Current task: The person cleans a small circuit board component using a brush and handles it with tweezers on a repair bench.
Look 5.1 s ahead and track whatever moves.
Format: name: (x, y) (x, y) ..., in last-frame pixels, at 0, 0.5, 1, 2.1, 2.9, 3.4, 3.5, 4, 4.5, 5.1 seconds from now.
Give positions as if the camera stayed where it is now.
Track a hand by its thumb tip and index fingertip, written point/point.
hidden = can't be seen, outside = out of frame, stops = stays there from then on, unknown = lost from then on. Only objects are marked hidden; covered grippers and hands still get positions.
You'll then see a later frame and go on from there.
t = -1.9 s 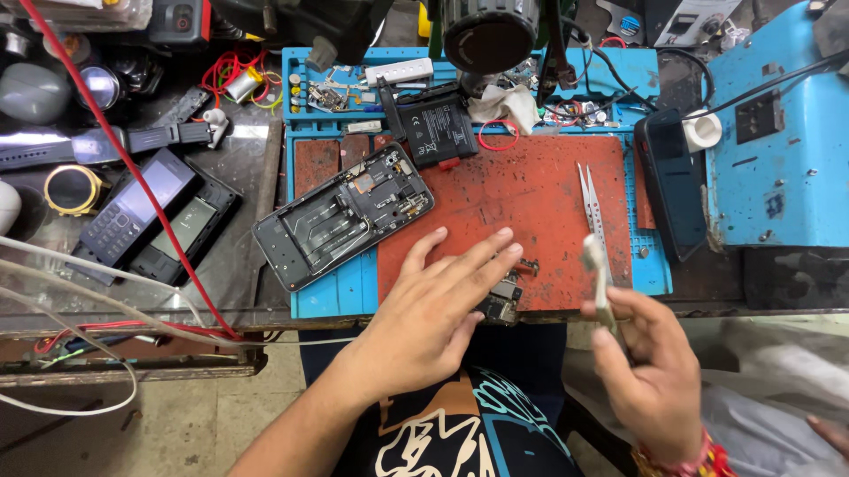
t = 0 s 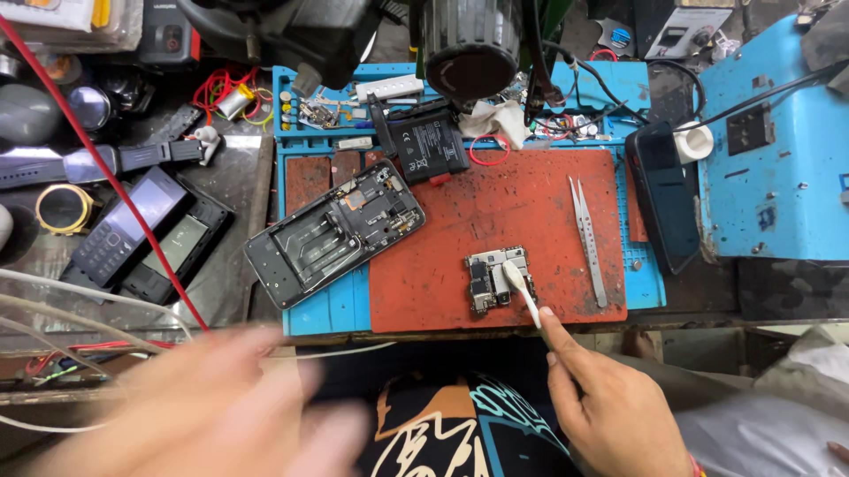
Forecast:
white toothbrush with olive handle: (537, 318) (540, 318) (539, 314) (700, 158) (699, 147) (697, 149) (701, 153) (540, 322) (519, 311) (514, 302)
small phone circuit board: (497, 278) (497, 278) (497, 278) (497, 278) (497, 278) (497, 278) (497, 278) (477, 281) (469, 271) (469, 269)
black smartphone in a case: (665, 197) (665, 197) (665, 197) (656, 175) (658, 190) (653, 190) (653, 191) (657, 198) stops
right hand: (552, 365)/(543, 305) (554, 363)/(544, 302) (551, 362)/(543, 305) (638, 185)/(721, 129) (625, 186)/(679, 132) (624, 189)/(671, 140) (626, 184)/(680, 130) (547, 367)/(554, 304) (522, 366)/(521, 305) (518, 371)/(515, 297)

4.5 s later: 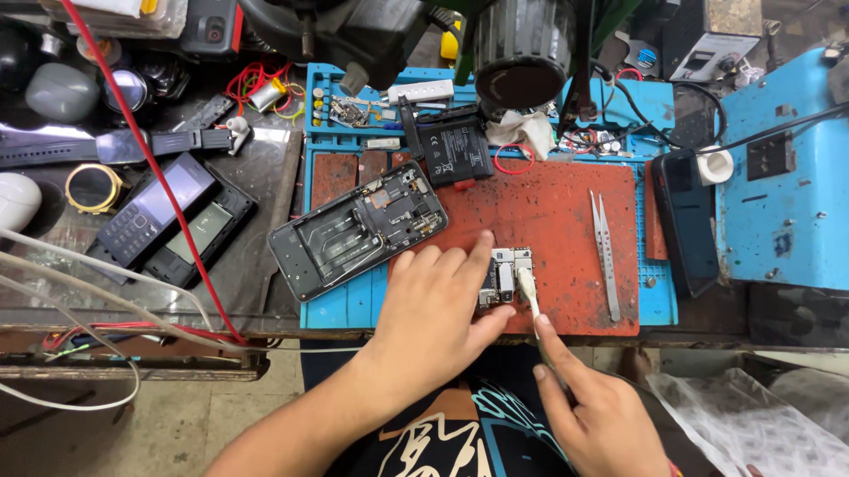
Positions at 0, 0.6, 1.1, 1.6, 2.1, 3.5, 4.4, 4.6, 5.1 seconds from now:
white toothbrush with olive handle: (539, 322) (534, 313) (532, 318) (526, 297) (535, 303) (539, 292) (596, 330) (559, 299) (569, 300)
small phone circuit board: (504, 278) (504, 275) (504, 277) (502, 277) (501, 276) (506, 274) (521, 274) (523, 282) (520, 275)
left hand: (507, 317)/(486, 233) (505, 312)/(490, 243) (502, 313)/(487, 245) (501, 314)/(485, 246) (504, 314)/(489, 243) (505, 311)/(491, 241) (493, 308)/(486, 232) (541, 329)/(504, 238) (530, 324)/(498, 235)
right hand: (538, 377)/(541, 316) (535, 381)/(535, 308) (533, 386)/(533, 305) (532, 374)/(533, 296) (532, 367)/(539, 291) (546, 364)/(543, 289) (606, 380)/(604, 319) (582, 356)/(571, 300) (594, 352)/(575, 295)

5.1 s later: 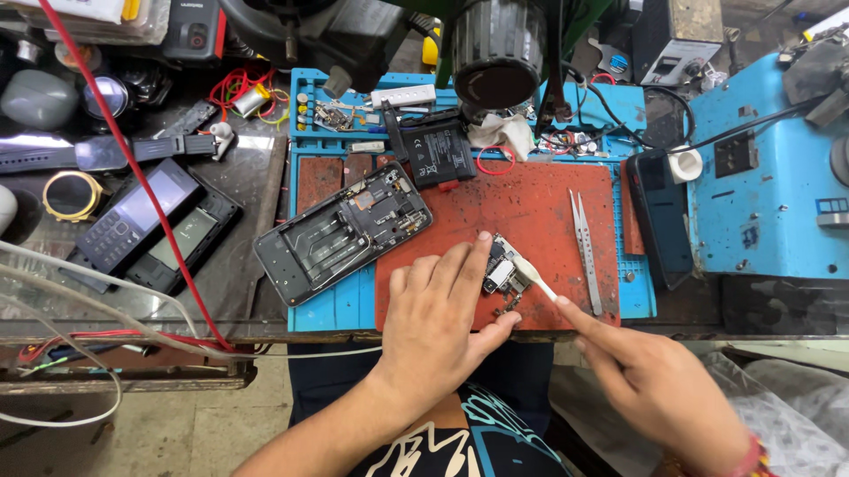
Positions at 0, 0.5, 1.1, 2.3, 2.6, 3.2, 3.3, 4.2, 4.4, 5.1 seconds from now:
white toothbrush with olive handle: (552, 297) (553, 297) (551, 306) (527, 298) (525, 294) (530, 296) (539, 300) (527, 293) stops
small phone circuit board: (503, 272) (507, 286) (509, 294) stops
left hand: (515, 321)/(481, 235) (502, 334)/(490, 237) (489, 338)/(501, 242) stops
right hand: (577, 347)/(558, 292) (579, 349)/(560, 292) (584, 358)/(557, 303) (562, 349)/(534, 293) (564, 345)/(534, 292) (573, 349)/(538, 292) (576, 351)/(542, 293) (569, 346)/(537, 292) stops

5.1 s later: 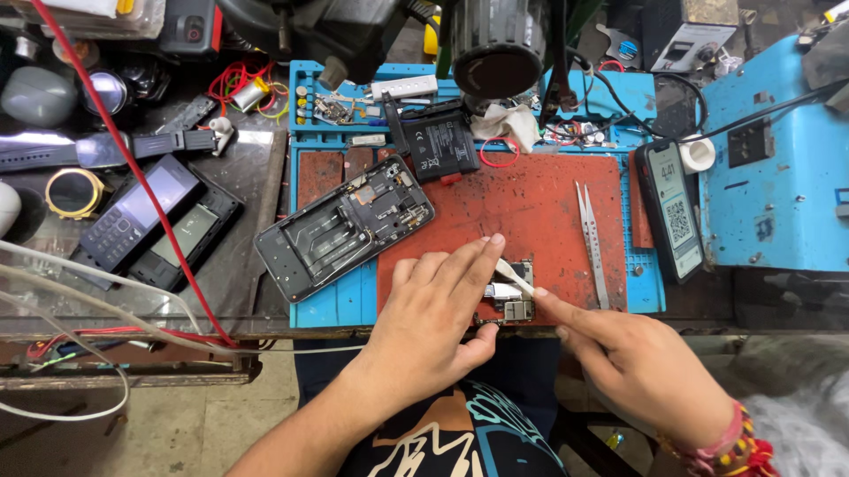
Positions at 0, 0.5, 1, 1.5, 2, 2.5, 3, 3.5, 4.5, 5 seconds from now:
white toothbrush with olive handle: (532, 291) (551, 299) (561, 332) (527, 322) (529, 323) (566, 307) (565, 300) (576, 305) (587, 305) (594, 288)
left hand: (489, 331)/(493, 236) (491, 333)/(494, 265) (506, 335)/(492, 241) (506, 336)/(485, 238) (505, 339)/(488, 240) (496, 334)/(491, 232) (501, 336)/(490, 237) (506, 332)/(509, 286) stops
right hand: (568, 346)/(538, 289) (582, 347)/(553, 295) (561, 373)/(575, 295) (526, 361)/(523, 290) (528, 356)/(524, 296) (594, 349)/(573, 297) (602, 339)/(573, 290) (607, 343)/(587, 298) (613, 346)/(599, 298) (572, 317)/(592, 287)

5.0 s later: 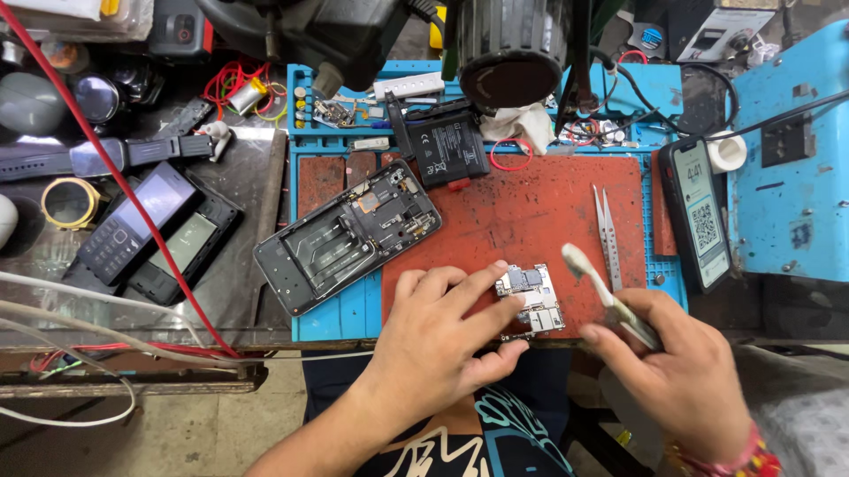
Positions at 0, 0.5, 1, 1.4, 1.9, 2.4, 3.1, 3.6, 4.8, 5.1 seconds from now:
white toothbrush with olive handle: (609, 301) (563, 270) (582, 306) (576, 306) (563, 300) (576, 293) (575, 286) (570, 284) (555, 333) (556, 318)
left hand: (518, 353)/(519, 302) (517, 352)/(527, 316) (515, 352)/(519, 319) (513, 351)/(517, 319) (510, 353)/(516, 316) (508, 355)/(515, 321) (507, 354)/(516, 321) (505, 351)/(513, 319) (471, 294)/(471, 271) (463, 282)/(460, 263)
right hand: (584, 331)/(607, 300) (542, 310)/(572, 307) (616, 342)/(597, 293) (610, 344)/(578, 295) (606, 344)/(576, 296) (639, 331)/(591, 290) (638, 315)/(587, 280) (633, 314)/(580, 282) (571, 357)/(573, 302) (569, 350)/(569, 302)

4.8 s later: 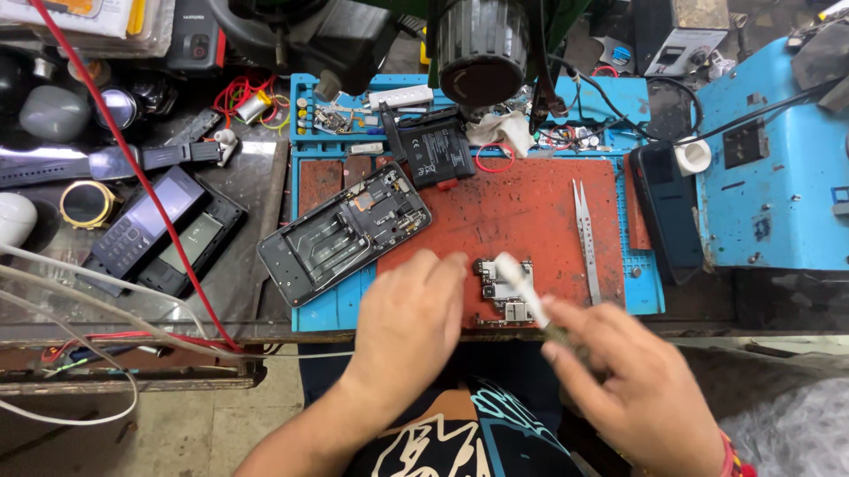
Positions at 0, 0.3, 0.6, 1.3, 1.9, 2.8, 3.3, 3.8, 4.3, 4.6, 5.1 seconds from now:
white toothbrush with olive handle: (543, 319) (543, 305) (539, 289) (543, 296) (539, 297) (564, 263) (554, 318) (537, 298) (619, 294) (559, 264) (536, 259)
small phone circuit board: (505, 291) (505, 291) (505, 291) (505, 291) (505, 291) (505, 291) (510, 292) (510, 292) (510, 283) (516, 289) (516, 273)
left hand: (463, 284)/(462, 262) (455, 272)/(452, 255) (468, 306)/(469, 294) (483, 312)/(483, 289) (455, 271)/(454, 258) (553, 378)/(552, 360) (528, 344)/(500, 265) (531, 346)/(496, 244) (531, 342)/(495, 237) (528, 332)/(498, 243) (524, 336)/(511, 254)
right hand: (558, 342)/(558, 289) (556, 336)/(555, 291) (552, 323)/(552, 279) (548, 326)/(550, 281) (544, 325)/(547, 281) (558, 299)/(565, 260) (557, 345)/(557, 302) (554, 329)/(543, 293) (612, 316)/(614, 278) (525, 294)/(546, 242) (508, 286)/(530, 241)

